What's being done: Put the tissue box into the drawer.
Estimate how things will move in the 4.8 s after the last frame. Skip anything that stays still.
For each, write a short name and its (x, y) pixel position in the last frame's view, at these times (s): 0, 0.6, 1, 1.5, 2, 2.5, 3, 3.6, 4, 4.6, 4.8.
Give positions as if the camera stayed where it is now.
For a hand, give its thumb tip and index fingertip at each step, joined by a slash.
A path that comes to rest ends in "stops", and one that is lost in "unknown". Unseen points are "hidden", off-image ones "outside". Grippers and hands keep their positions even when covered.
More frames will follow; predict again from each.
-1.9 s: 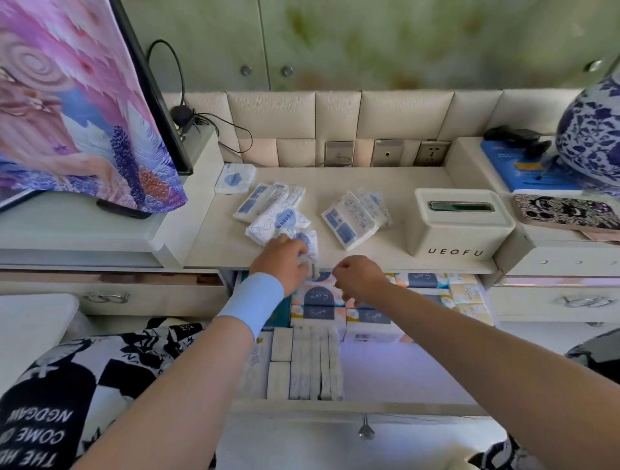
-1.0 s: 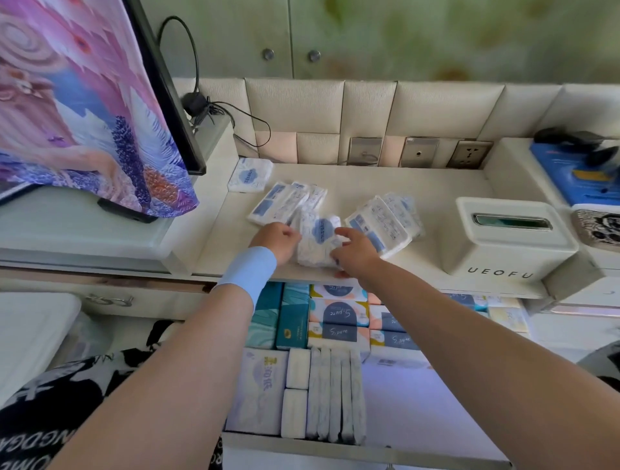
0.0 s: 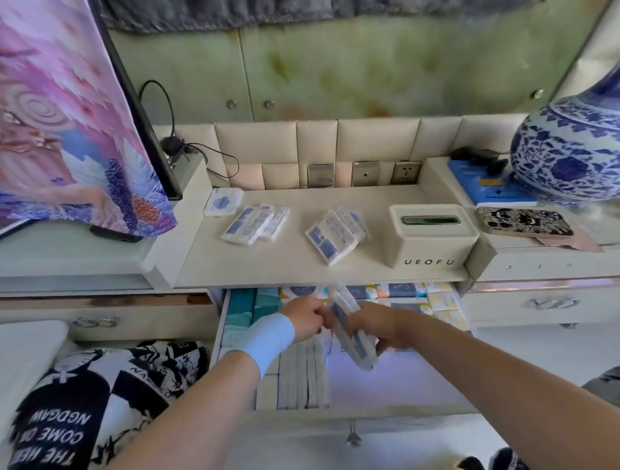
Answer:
pair of white-blue tissue packs: (351, 328) (344, 369) (366, 375) (344, 379) (336, 380) stops
white-blue tissue pack: (330, 237) (330, 237) (330, 237) (330, 237) (330, 237) (330, 237) (331, 231) (297, 250) (299, 256) (320, 268) (331, 286)
white-blue tissue pack: (349, 226) (349, 226) (349, 226) (349, 226) (349, 226) (349, 226) (349, 226) (332, 227) (336, 241) (335, 289) (351, 306)
left hand: (318, 319)/(334, 326) (325, 351)/(332, 335) (345, 388)/(341, 368) (336, 369)/(339, 339) (335, 387)/(341, 340) (329, 288)/(328, 268) (327, 236)/(323, 226) (291, 255)/(286, 253) (286, 259)/(285, 248) (331, 270)/(332, 280) (327, 292)/(335, 292)
right hand: (347, 333)/(342, 326) (329, 369)/(339, 378) (360, 360)/(373, 376) (355, 373)/(355, 371) (341, 381)/(333, 378) (359, 281)/(355, 286) (335, 243)/(341, 248) (333, 241)/(347, 225) (335, 253)/(353, 244) (332, 300)/(329, 280) (367, 283)/(371, 278)

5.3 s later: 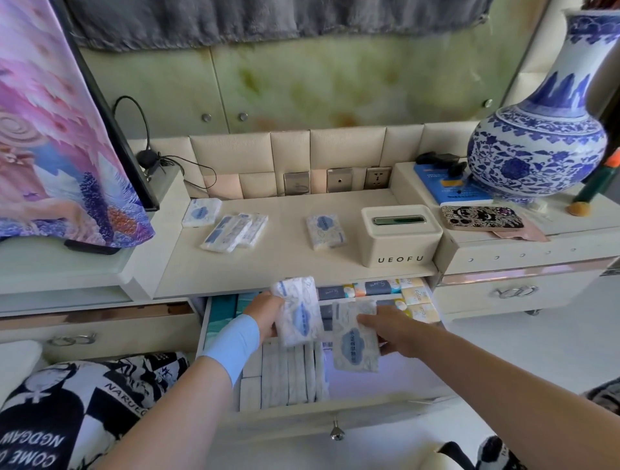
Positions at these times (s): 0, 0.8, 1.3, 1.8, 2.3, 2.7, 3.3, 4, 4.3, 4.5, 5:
white-blue tissue pack: (298, 311) (308, 320) (324, 321) (302, 326) (307, 322) (348, 346) (378, 364) (339, 371) stops
white-blue tissue pack: (355, 335) (338, 324) (343, 328) (368, 364) (327, 375) stops
left hand: (287, 305)/(294, 304) (293, 306)/(301, 299) (336, 312)/(327, 301) (289, 322)/(303, 308) (297, 320)/(306, 309) (344, 335)/(351, 320) (318, 378)/(322, 333) (318, 371)/(312, 325) (318, 336)/(313, 310) (298, 277)/(294, 261) (248, 242)/(232, 221)
right hand: (360, 318)/(359, 323) (347, 315)/(337, 312) (326, 308)/(311, 313) (363, 350)/(371, 350) (336, 336)/(342, 345) (345, 329)/(344, 336) (369, 343)/(374, 337) (341, 359)/(329, 364) (342, 329)/(348, 332) (331, 269)/(329, 274) (304, 241)/(321, 221)

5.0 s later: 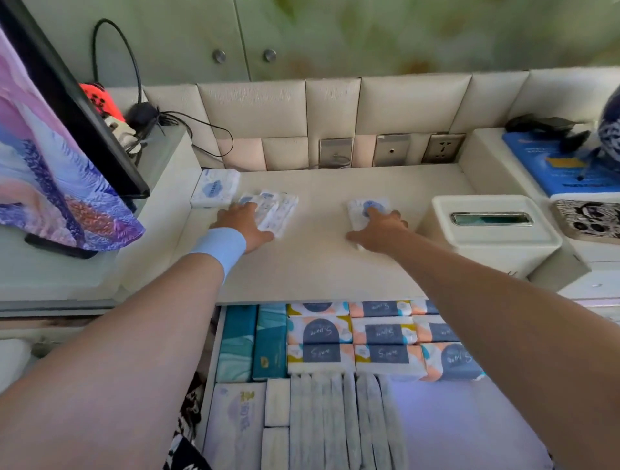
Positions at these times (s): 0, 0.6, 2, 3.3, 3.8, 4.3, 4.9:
white-blue tissue pack: (370, 218) (342, 237) (356, 273) (356, 263) (408, 347) outside (440, 469)
white-blue tissue pack: (215, 188) (215, 188) (215, 188) (267, 239) (339, 311) (380, 368) (425, 373)
white-blue tissue pack: (279, 213) (309, 230) (331, 358) stops
white-blue tissue pack: (254, 211) (292, 222) (299, 384) stops
left hand: (273, 236)/(253, 204) (296, 255)/(290, 216) (284, 260)/(285, 232) (263, 246)/(251, 234) (324, 302)/(324, 271) (374, 355)/(359, 298) (427, 362)/(410, 321)
right hand: (348, 237)/(369, 209) (350, 258)/(350, 221) (344, 295)/(363, 242) (343, 285)/(349, 222) (416, 336)/(407, 327) (452, 440)/(436, 453) (433, 346)/(418, 356)

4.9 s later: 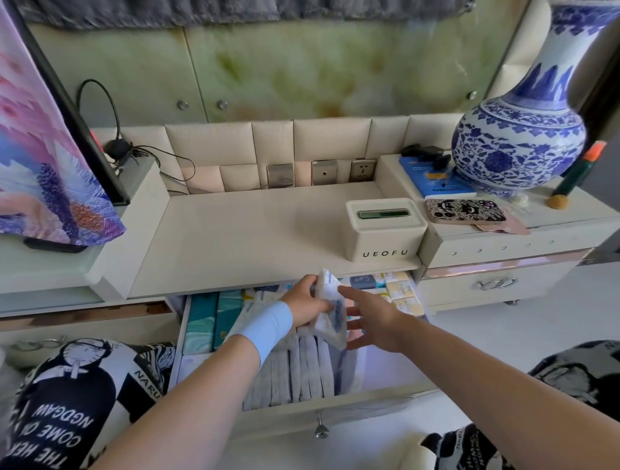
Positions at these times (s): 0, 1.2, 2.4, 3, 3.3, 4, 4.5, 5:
white-blue tissue pack: (330, 309) (346, 361) (347, 368) (347, 368) (347, 368) (347, 368) (347, 368) hidden
white-blue tissue pack: (271, 308) (271, 308) (290, 328) (361, 319) (375, 359) (353, 367) (356, 365) hidden
white-blue tissue pack: (246, 322) (246, 322) (246, 322) (246, 322) (246, 322) (260, 329) (306, 314) (372, 332)
left hand: (335, 305)/(327, 284) (335, 356)/(339, 324) (280, 328)/(281, 323) (337, 320)/(342, 308) (346, 369)/(350, 344) (258, 328)/(246, 296) (304, 301)/(296, 296) (355, 337)/(354, 326)
right hand: (336, 292)/(332, 305) (338, 360)/(337, 366) (298, 325)/(296, 309) (361, 309)/(360, 312) (375, 352)/(377, 340) (350, 335)/(353, 328) (322, 304)/(320, 302) (381, 348)/(370, 333)

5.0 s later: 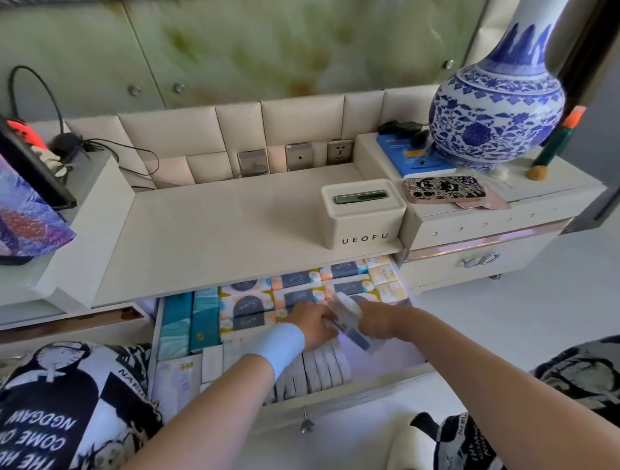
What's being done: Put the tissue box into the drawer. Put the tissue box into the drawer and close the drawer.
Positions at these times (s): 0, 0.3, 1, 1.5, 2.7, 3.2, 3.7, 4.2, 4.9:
cream UEOFU tissue box: (362, 213) (362, 213) (362, 213) (362, 213) (362, 213) (367, 215) (372, 252) (432, 303) (434, 301)
white-blue tissue pack: (353, 323) (370, 339) (333, 362) (325, 364) (356, 352) (356, 352) (356, 352) hidden hidden
left hand: (337, 328)/(336, 316) (328, 350)/(327, 317) (312, 360)/(307, 313) (321, 350)/(324, 323) (332, 230)/(334, 215) (340, 233)/(342, 209) (339, 269)/(325, 244) (367, 353)/(376, 352) (338, 352)/(347, 350)
right hand: (364, 338)/(352, 322) (390, 348)/(384, 344) (324, 354)/(319, 357) (327, 357)/(319, 344) (370, 231)/(358, 211) (365, 231)/(356, 198) (371, 270)/(361, 237) (430, 320)/(419, 281) (418, 326)/(403, 290)

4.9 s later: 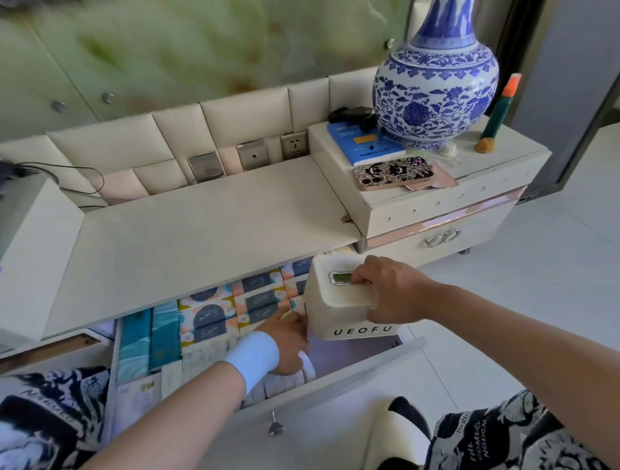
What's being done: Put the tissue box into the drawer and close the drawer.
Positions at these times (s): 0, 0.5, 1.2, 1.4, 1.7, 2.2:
cream UEOFU tissue box: (355, 296) (320, 343) (302, 366) (297, 373) (238, 384) (238, 384)
white drawer with silver knob: (254, 346) (254, 346) (254, 346) (254, 346) (254, 346) (245, 323)
left hand: (299, 351)/(311, 347) (284, 350)/(300, 342) (313, 356)/(312, 319) (299, 394)/(296, 341) (275, 407)/(280, 352) (230, 358)/(223, 371)
right hand: (369, 317)/(353, 281) (349, 349)/(331, 314) (329, 385)/(316, 327) (326, 390)/(305, 337) (324, 382)/(305, 330) (316, 334)/(322, 345)

